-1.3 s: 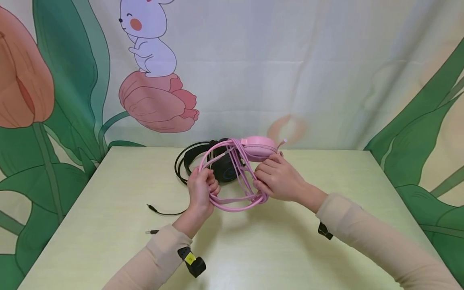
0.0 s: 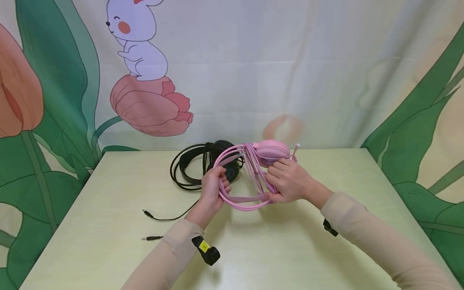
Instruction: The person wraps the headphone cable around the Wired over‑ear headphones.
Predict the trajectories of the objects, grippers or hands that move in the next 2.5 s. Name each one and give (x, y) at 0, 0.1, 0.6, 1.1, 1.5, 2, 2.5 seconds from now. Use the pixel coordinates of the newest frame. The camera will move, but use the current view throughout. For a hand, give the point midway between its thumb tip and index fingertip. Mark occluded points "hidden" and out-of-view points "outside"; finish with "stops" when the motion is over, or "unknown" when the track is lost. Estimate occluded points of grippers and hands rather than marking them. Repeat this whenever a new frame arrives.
pink over-ear headphones: (256, 172) (256, 172) (257, 170) (273, 161) (289, 155) (300, 157) (301, 163)
left hand: (220, 168) (222, 167) (226, 166) (221, 167) (210, 173) (199, 179) (191, 181)
right hand: (259, 182) (259, 181) (261, 177) (272, 167) (283, 161) (290, 161) (288, 165)

